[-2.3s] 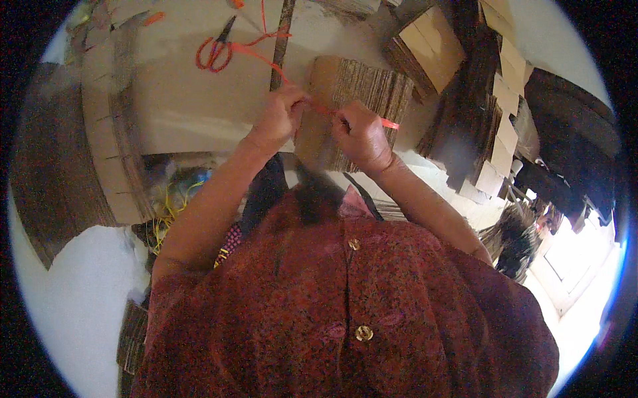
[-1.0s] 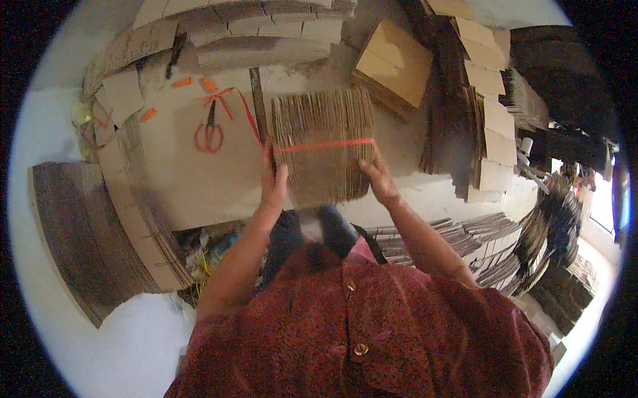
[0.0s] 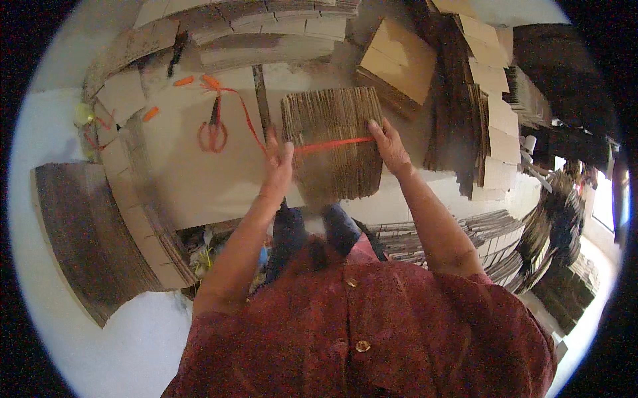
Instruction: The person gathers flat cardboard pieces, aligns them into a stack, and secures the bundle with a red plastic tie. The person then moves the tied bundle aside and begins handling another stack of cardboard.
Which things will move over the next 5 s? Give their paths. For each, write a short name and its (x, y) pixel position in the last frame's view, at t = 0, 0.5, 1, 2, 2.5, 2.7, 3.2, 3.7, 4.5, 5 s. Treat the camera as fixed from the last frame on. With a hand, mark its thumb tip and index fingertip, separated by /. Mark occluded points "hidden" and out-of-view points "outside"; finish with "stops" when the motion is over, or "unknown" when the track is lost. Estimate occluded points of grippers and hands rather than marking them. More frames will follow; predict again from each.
cardboard bundle with red tie: (332, 144) (325, 142) (328, 144) (332, 144) (326, 144) (320, 139) (314, 135) (322, 144) (356, 144) (347, 143)
left hand: (291, 146)/(276, 128) (357, 143)/(354, 136) (304, 126)/(307, 100) (280, 143)/(294, 116) (353, 149)/(361, 124) (372, 136)/(380, 117) (368, 132)/(373, 115) (370, 123)/(369, 107) (328, 153)/(307, 136) (238, 170)/(237, 167)
right hand: (373, 123)/(371, 115) (353, 161)/(375, 137) (351, 160)/(370, 139) (357, 161)/(371, 140) (352, 160)/(375, 137) (347, 161)/(369, 138) (347, 160)/(369, 133) (352, 157)/(366, 133) (384, 134)/(386, 136) (359, 125)/(376, 93)

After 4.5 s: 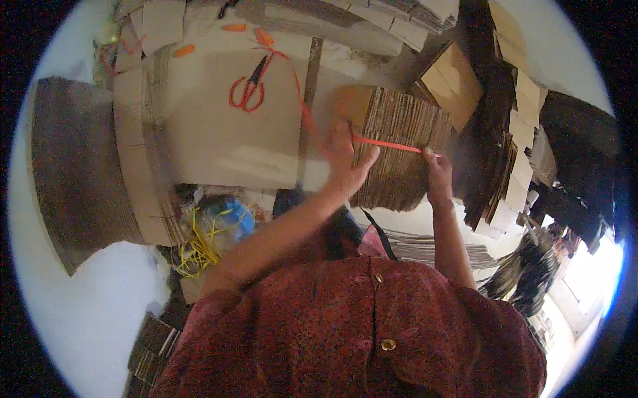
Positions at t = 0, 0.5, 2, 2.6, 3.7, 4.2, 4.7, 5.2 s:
red-handled scissors: (249, 87) (249, 87) (250, 89) (345, 178) (337, 207) (319, 196) (297, 158) (275, 138)
length of red plastic string: (298, 88) (298, 88) (298, 88) (298, 88) (245, 161) (238, 151) (142, 62) (176, 31)
left hand: (366, 148)/(350, 125) (262, 137)/(260, 133) (247, 103)/(242, 98) (335, 206)/(334, 193) (296, 185)/(294, 183) (258, 159)/(265, 156) (143, 68)/(146, 46) (271, 133)/(266, 138)
right hand: (423, 148)/(422, 150) (406, 133)/(434, 110) (380, 142)/(386, 124) (331, 196)/(333, 179) (331, 204)/(325, 209) (310, 192)/(311, 186) (282, 159)/(285, 159) (268, 151)/(269, 148)

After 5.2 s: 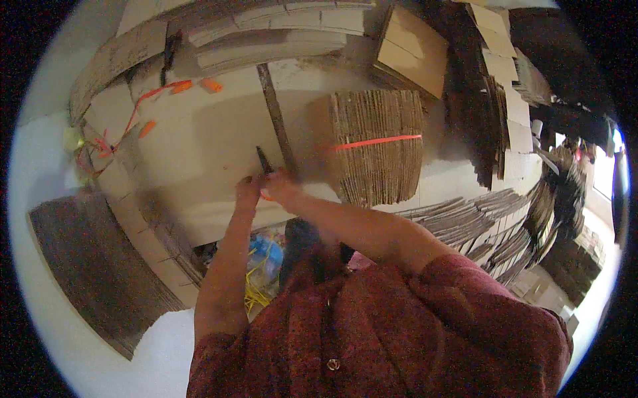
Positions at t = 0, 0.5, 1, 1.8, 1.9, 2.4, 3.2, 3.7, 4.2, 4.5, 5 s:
cardboard bundle with red tie: (371, 146) (371, 146) (365, 166) (377, 132) (372, 149) (374, 147) (377, 144) (375, 144) (364, 150) (367, 149) (357, 148)
left hand: (262, 170)/(260, 175) (298, 132)/(308, 137) (315, 143)/(310, 143) (304, 145)/(312, 133) (306, 147)/(313, 137) (332, 131)/(323, 123) (333, 146)/(331, 142) (351, 150)/(325, 132) (294, 147)/(295, 147) (311, 152)/(302, 147) (327, 175)/(297, 151)
right hand: (265, 189)/(265, 186) (433, 121)/(418, 120) (418, 141)/(396, 140) (437, 152)/(419, 133) (427, 158)/(413, 139) (418, 142)/(414, 127) (421, 135)/(405, 132) (429, 137)/(403, 136) (432, 143)/(412, 141) (422, 150)/(405, 149) (409, 137)/(384, 141)

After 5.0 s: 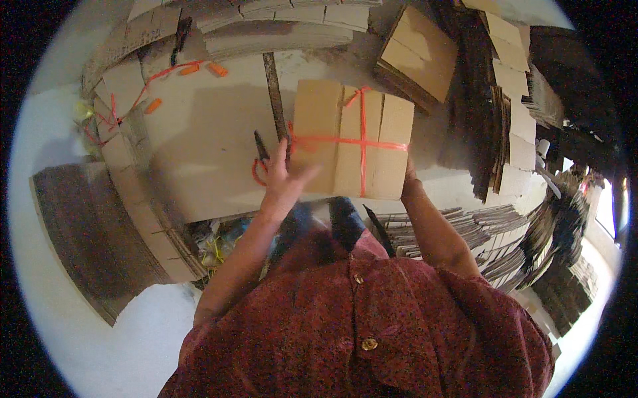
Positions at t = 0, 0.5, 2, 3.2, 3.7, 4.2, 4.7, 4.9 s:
cardboard bundle with red tie: (351, 141) (365, 150) (375, 129) (372, 159) (374, 155) stops
left hand: (316, 166)/(289, 138) (305, 148)/(294, 139) (344, 94)/(331, 89) (343, 156)/(340, 136) (348, 144)/(346, 138) (319, 138)/(324, 140) (327, 141)/(334, 137) (336, 140)/(339, 137)
right hand: (408, 137)/(382, 138) (418, 150)/(411, 148) (422, 172)/(392, 157) (421, 162)/(402, 153) (369, 151)/(370, 145) (351, 151)/(352, 133) (350, 156)/(346, 137) (351, 156)/(348, 137)

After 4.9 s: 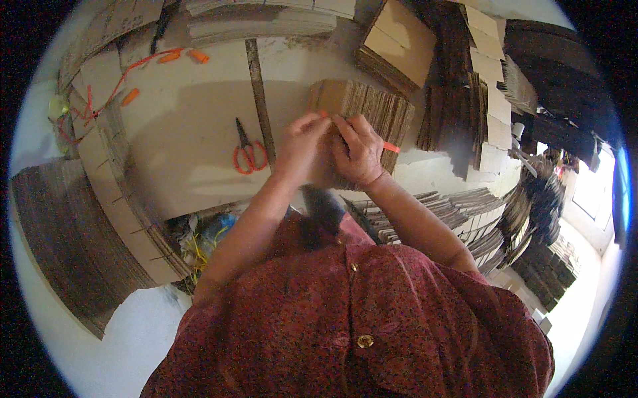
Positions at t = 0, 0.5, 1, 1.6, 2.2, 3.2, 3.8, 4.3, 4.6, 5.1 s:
cardboard bundle with red tie: (359, 131) (359, 131) (357, 132) (357, 131) (356, 130) (361, 133) (364, 134) (368, 138) (366, 136) (373, 141)
left hand: (325, 121)/(326, 119) (344, 124)/(346, 119) (320, 136)/(319, 132) (332, 131)/(330, 136) (286, 103)/(297, 117) (319, 133)/(315, 129) (314, 88)/(314, 111) (315, 92)/(319, 112) (310, 93)/(318, 111) (343, 115)/(334, 128)
right hand: (340, 137)/(337, 117) (338, 137)/(339, 129) (340, 128)/(343, 128) (345, 124)/(347, 126) (346, 126)/(344, 125) (356, 131)/(351, 138) (341, 136)/(341, 138) (342, 132)/(340, 133) (343, 135)/(341, 139) (369, 133)/(365, 137)

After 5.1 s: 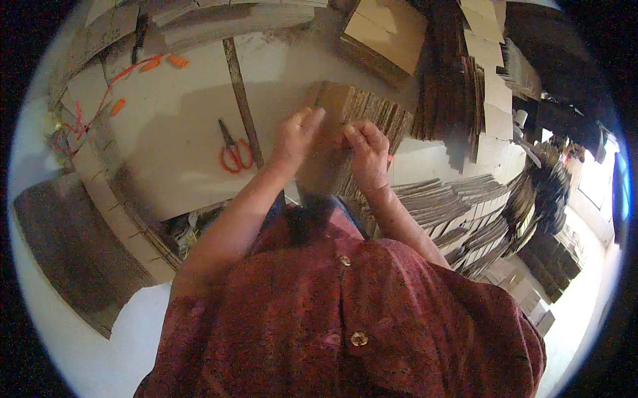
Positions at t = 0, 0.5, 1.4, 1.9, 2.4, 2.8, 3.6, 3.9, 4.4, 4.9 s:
left hand: (320, 111)/(312, 125) (329, 133)/(328, 133) (310, 119)/(310, 139) (322, 138)/(321, 130) (322, 135)/(320, 127) (321, 136)/(325, 131) (319, 133)/(323, 129) stops
right hand: (347, 129)/(343, 134) (337, 133)/(334, 128) (331, 142)/(324, 133) (333, 138)/(329, 132) (335, 139)/(339, 115) (336, 140)/(337, 119) (331, 138)/(332, 131) (330, 139)/(330, 134) (329, 143)/(330, 138) (334, 145)/(338, 141)

